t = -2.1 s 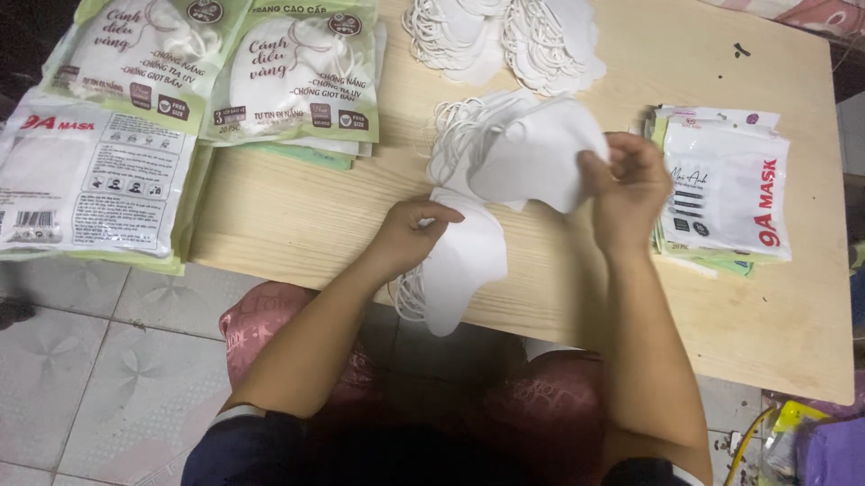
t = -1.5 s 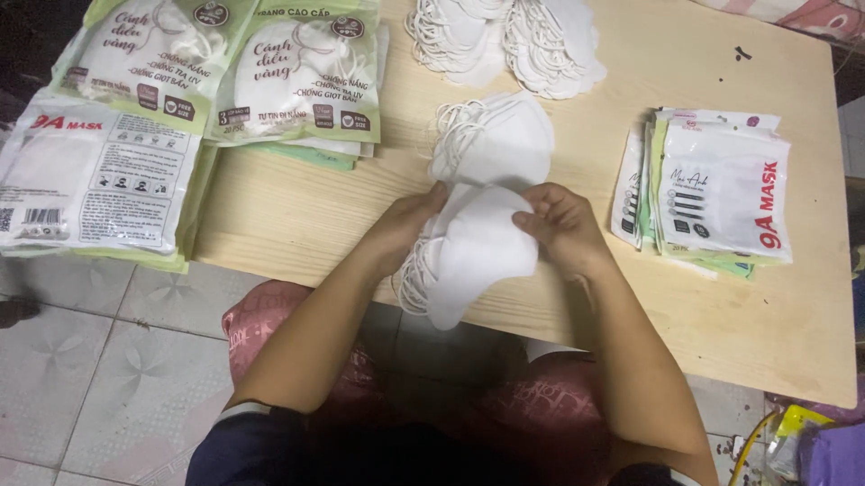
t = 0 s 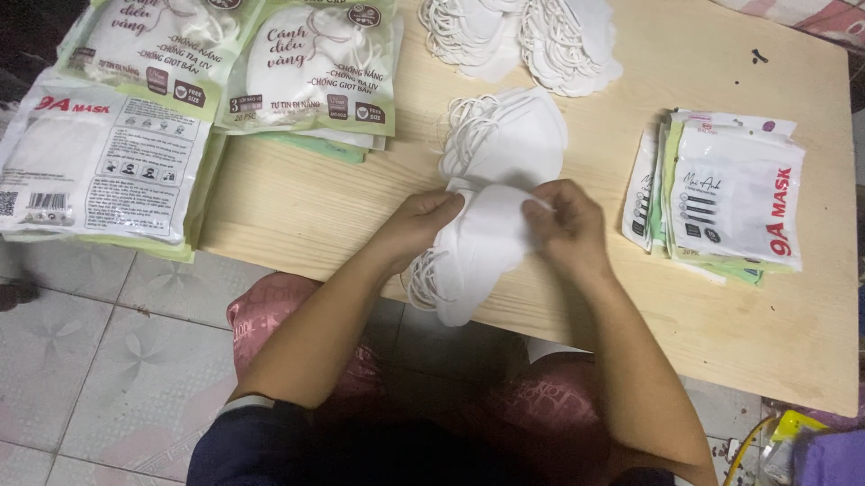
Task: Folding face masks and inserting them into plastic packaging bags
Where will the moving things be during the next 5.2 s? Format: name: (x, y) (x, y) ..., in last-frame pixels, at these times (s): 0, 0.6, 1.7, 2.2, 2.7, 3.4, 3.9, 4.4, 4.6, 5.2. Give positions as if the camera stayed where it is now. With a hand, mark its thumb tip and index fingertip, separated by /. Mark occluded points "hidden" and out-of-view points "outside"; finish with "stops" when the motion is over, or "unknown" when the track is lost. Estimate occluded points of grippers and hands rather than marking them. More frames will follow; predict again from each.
white face mask: hidden hidden (510, 235) (481, 245) hidden hidden hidden hidden hidden hidden
white face mask: hidden hidden hidden hidden (517, 139) (528, 139) (584, 146) (481, 243) (477, 246) hidden
left hand: (463, 193)/(474, 214) (474, 202)/(479, 200) (448, 182)/(463, 182) (462, 194)/(475, 193) (452, 194)/(469, 190) (456, 194)/(467, 195) (455, 195)/(465, 195) (448, 186)/(463, 187) (457, 193)/(465, 195) (462, 192)/(471, 199)
right hand: (530, 207)/(531, 198) (503, 191)/(505, 182) (542, 195)/(543, 186) (502, 200)/(503, 192) (538, 175)/(577, 143) (567, 157)/(581, 149) (641, 142)/(648, 139) (507, 205)/(511, 199) (501, 209)/(505, 204) (540, 174)/(585, 138)

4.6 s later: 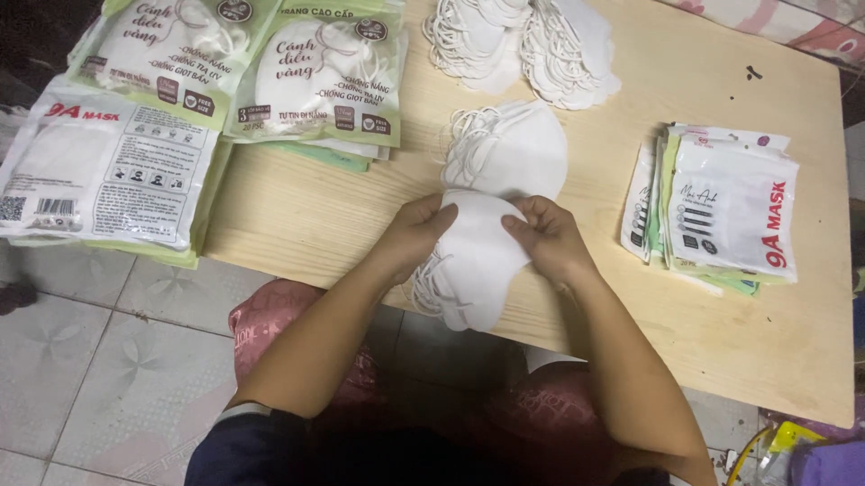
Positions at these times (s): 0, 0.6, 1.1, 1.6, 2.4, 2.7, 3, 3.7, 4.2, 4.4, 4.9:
stack of white face masks: (469, 258) (474, 259) (474, 259) (459, 266) (455, 269) (477, 262) (476, 262) (472, 264) (457, 278) (475, 266) (473, 264)
white face mask: hidden (521, 151) (569, 141) (501, 244) (525, 235) (490, 257) hidden hidden hidden hidden hidden
white face mask: hidden hidden hidden hidden hidden hidden (517, 149) (521, 151) (513, 254) (488, 261) hidden
right hand: (503, 218)/(507, 213) (542, 184)/(586, 150) (615, 158)/(639, 148) (531, 220)/(536, 206) (559, 208)/(558, 205) (512, 224)/(513, 222) (516, 209)/(516, 210) (560, 166)/(571, 161) (544, 217)/(549, 209) (516, 230)/(521, 226) (540, 179)/(562, 164)

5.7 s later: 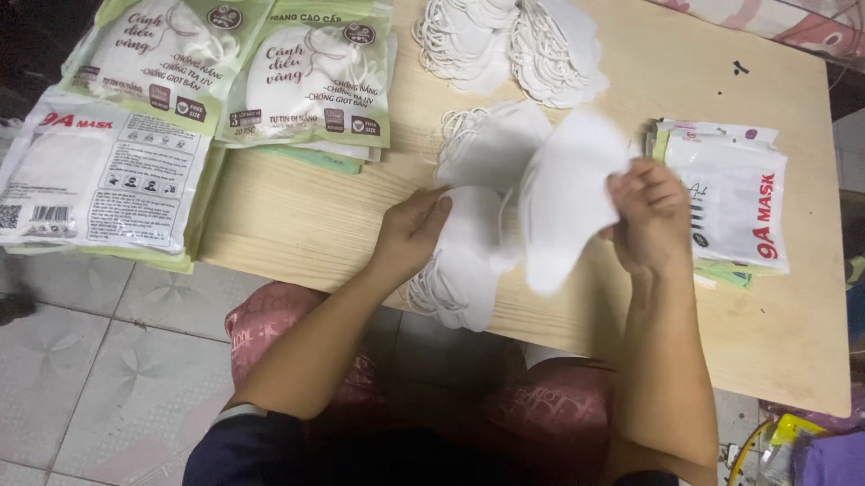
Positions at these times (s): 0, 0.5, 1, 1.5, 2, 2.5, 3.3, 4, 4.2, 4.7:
stack of white face masks: (462, 259) (471, 259) (467, 255) (466, 254) (461, 257) (452, 263) (454, 265) (461, 283) (461, 283) (476, 277)
white face mask: (568, 193) (486, 251) hidden hidden hidden hidden hidden hidden hidden hidden
white face mask: hidden hidden (505, 141) (516, 140) (591, 225) (495, 256) (524, 239) (472, 229) (432, 206) (433, 215)
left hand: (445, 196)/(458, 188) (448, 196)/(468, 200) (441, 196)/(457, 190) (442, 196)/(457, 199) (446, 203)/(461, 209) (445, 193)/(464, 202) (449, 196)/(467, 200) (432, 191)/(444, 183) (390, 162)/(402, 152) (397, 168)/(408, 156)
right hand: (625, 173)/(632, 170) (516, 219)/(518, 214) (528, 178)/(551, 164) (557, 156)/(565, 147) (636, 211)/(639, 183) (518, 218)/(518, 218) (539, 208)/(540, 204) (537, 189)/(529, 190) (479, 238)/(496, 196) (456, 245)/(488, 198)

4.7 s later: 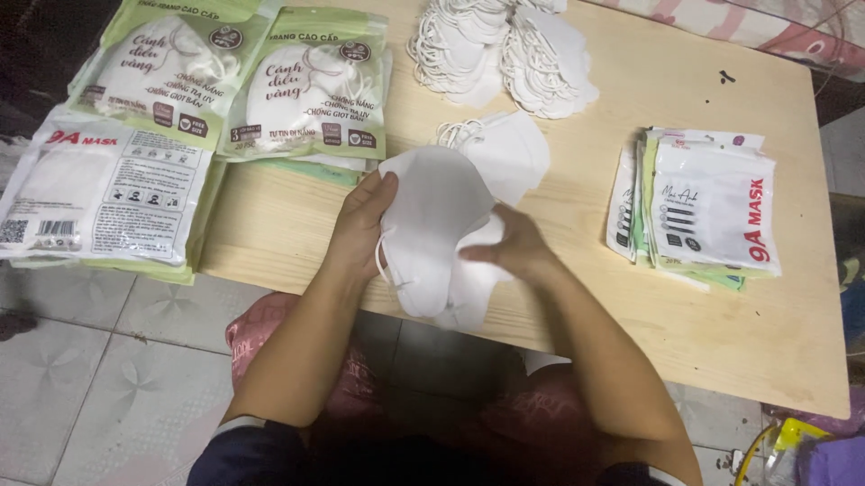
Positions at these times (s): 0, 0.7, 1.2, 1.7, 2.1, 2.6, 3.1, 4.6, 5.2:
stack of white face masks: (473, 281) (457, 253) (440, 259) (462, 264) (456, 261) (455, 261) (441, 263) (456, 263) (456, 267)
white face mask: hidden (525, 181) (500, 259) (471, 268) hidden hidden hidden hidden hidden
white face mask: hidden hidden hidden hidden (515, 175) (528, 177) (543, 225) (467, 264) hidden
left hand: (395, 177)/(404, 166) (435, 207)/(446, 202) (441, 203)/(454, 204) (454, 213)/(465, 212) (450, 212)/(461, 210) (452, 212)/(461, 213) (449, 212)/(459, 212) (450, 207)/(459, 209) (454, 226)/(459, 206)
right hand: (453, 251)/(484, 205) (550, 176)/(561, 170) (503, 230)/(509, 223) (464, 232)/(469, 228) (529, 199)/(569, 169) (560, 174)/(573, 167) (592, 197)/(599, 181) (485, 221)/(486, 219) (530, 198)/(564, 168)

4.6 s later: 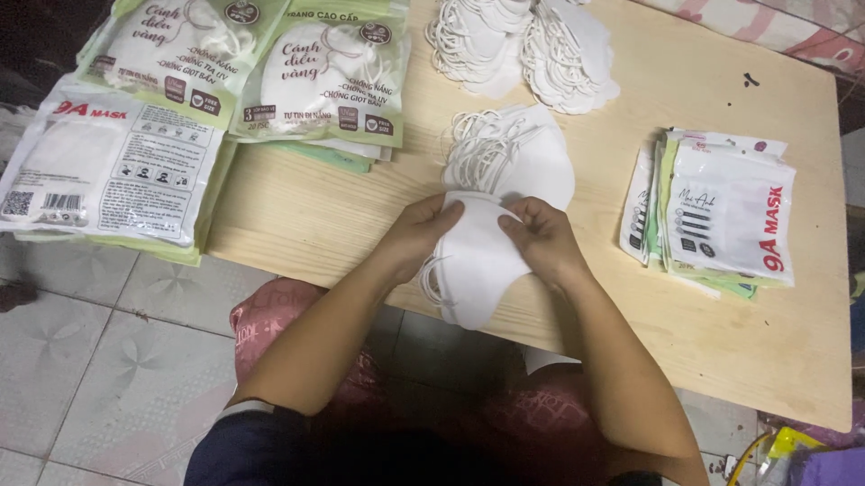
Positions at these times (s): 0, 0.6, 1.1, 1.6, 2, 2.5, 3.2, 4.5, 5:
stack of white face masks: (473, 258) (474, 262) (473, 261) (454, 266) (476, 255) (474, 262) (475, 263) (456, 263) (477, 259)
white face mask: hidden (534, 169) (571, 164) (513, 237) (483, 254) hidden hidden hidden hidden
white face mask: hidden hidden hidden hidden hidden (525, 165) (528, 167) (511, 251) (486, 258)
left hand: (467, 200)/(474, 202) (470, 219)/(475, 200) (470, 216)/(474, 199) (466, 207)/(471, 197) (450, 192)/(463, 196) (469, 218)/(476, 197) (472, 222)/(479, 201) (464, 206)/(466, 192) (474, 210)/(469, 197)
right hand: (500, 216)/(502, 214) (546, 195)/(584, 166) (618, 163)/(628, 159) (557, 208)/(564, 186) (509, 220)/(514, 208) (549, 187)/(578, 169) (549, 188)/(574, 166) (539, 223)/(543, 206) (501, 231)/(510, 216)

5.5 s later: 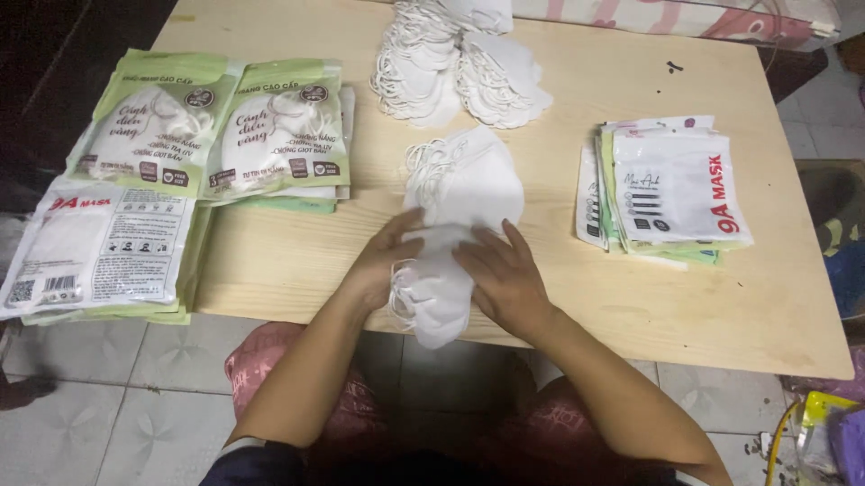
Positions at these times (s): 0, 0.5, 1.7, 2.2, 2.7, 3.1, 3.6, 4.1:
stack of white face masks: (435, 283) (470, 296) (476, 284) (461, 280) (457, 273) (468, 252) (442, 281) (442, 294)
left hand: (424, 243)/(419, 213) (436, 238)/(449, 245) (421, 239)/(449, 230) (433, 236)/(453, 227) (446, 260)/(448, 232) (447, 254)/(438, 222) (402, 241)/(431, 241) (408, 236)/(441, 248)
right hand: (462, 279)/(451, 251) (478, 298)/(482, 247) (477, 278)/(476, 249) (477, 261)/(463, 250) (494, 249)/(492, 201) (487, 256)/(492, 227) (445, 286)/(456, 263) (477, 296)/(468, 277)

